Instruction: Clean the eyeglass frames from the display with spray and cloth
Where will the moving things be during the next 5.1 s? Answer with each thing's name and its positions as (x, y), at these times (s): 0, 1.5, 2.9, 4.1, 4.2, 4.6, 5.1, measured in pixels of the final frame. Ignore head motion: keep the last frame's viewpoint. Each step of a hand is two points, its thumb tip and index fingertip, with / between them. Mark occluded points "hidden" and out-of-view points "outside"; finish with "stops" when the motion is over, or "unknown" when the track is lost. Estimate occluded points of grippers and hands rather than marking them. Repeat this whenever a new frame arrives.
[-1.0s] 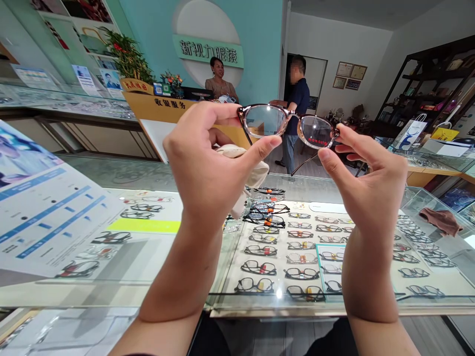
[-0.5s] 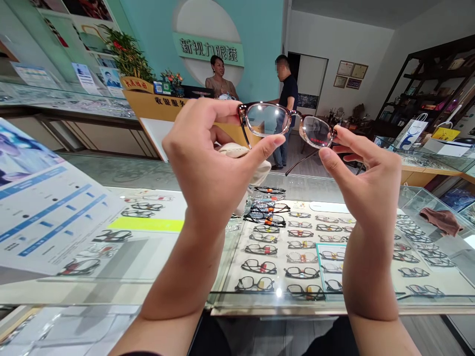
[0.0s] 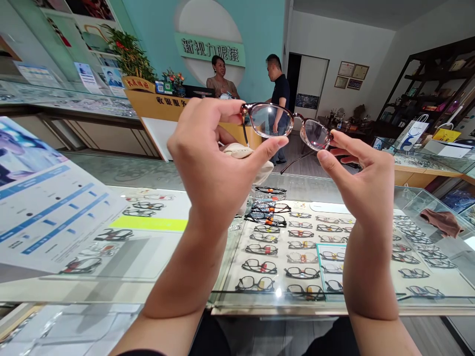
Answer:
tortoiseshell round eyeglasses: (295, 120) (299, 118) (296, 119) (310, 122) stops
cream cleaning cloth: (251, 168) (256, 174) (266, 176) (264, 162) stops
left hand: (282, 136)/(253, 111) (288, 141)/(263, 120) (296, 137)/(266, 105) (305, 149)/(258, 98) (304, 150)/(258, 98) (301, 142)/(259, 96) (297, 148)/(257, 96)
right hand: (320, 153)/(324, 129) (331, 146)/(341, 113) (329, 152)/(347, 107) (366, 124)/(357, 127) stops

